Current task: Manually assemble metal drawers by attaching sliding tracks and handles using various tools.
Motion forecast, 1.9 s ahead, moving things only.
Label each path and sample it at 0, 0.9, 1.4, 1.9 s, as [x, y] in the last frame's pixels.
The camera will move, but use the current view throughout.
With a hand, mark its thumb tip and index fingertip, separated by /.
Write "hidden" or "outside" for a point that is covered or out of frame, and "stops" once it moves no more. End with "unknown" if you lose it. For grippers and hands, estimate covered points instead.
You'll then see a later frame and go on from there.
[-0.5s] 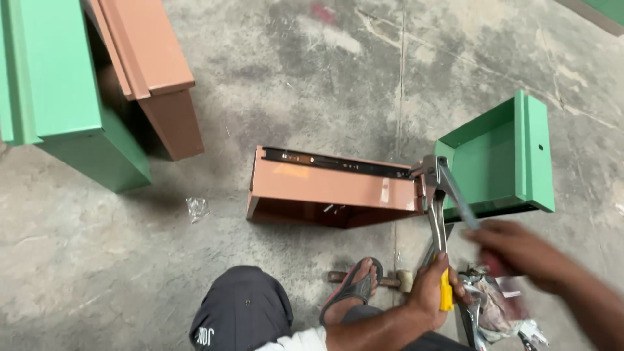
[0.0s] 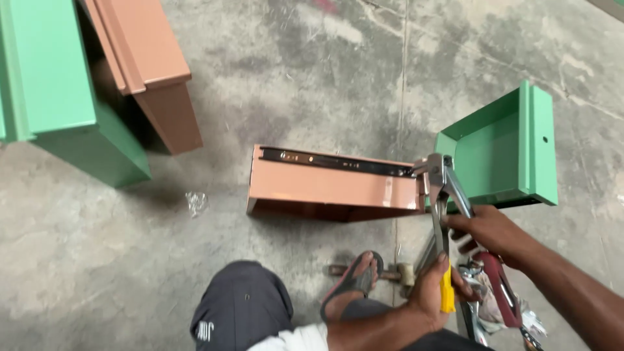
hand rivet gun with yellow and red handles: [448, 216] [437, 235] [431, 207] [435, 210]
left hand: [439, 260]/[454, 284] [432, 268]/[461, 292] [421, 247]/[436, 275] [424, 247]/[441, 275]
right hand: [446, 221]/[452, 230] [426, 228]/[433, 238] [482, 213]/[478, 199] [454, 207]/[457, 203]

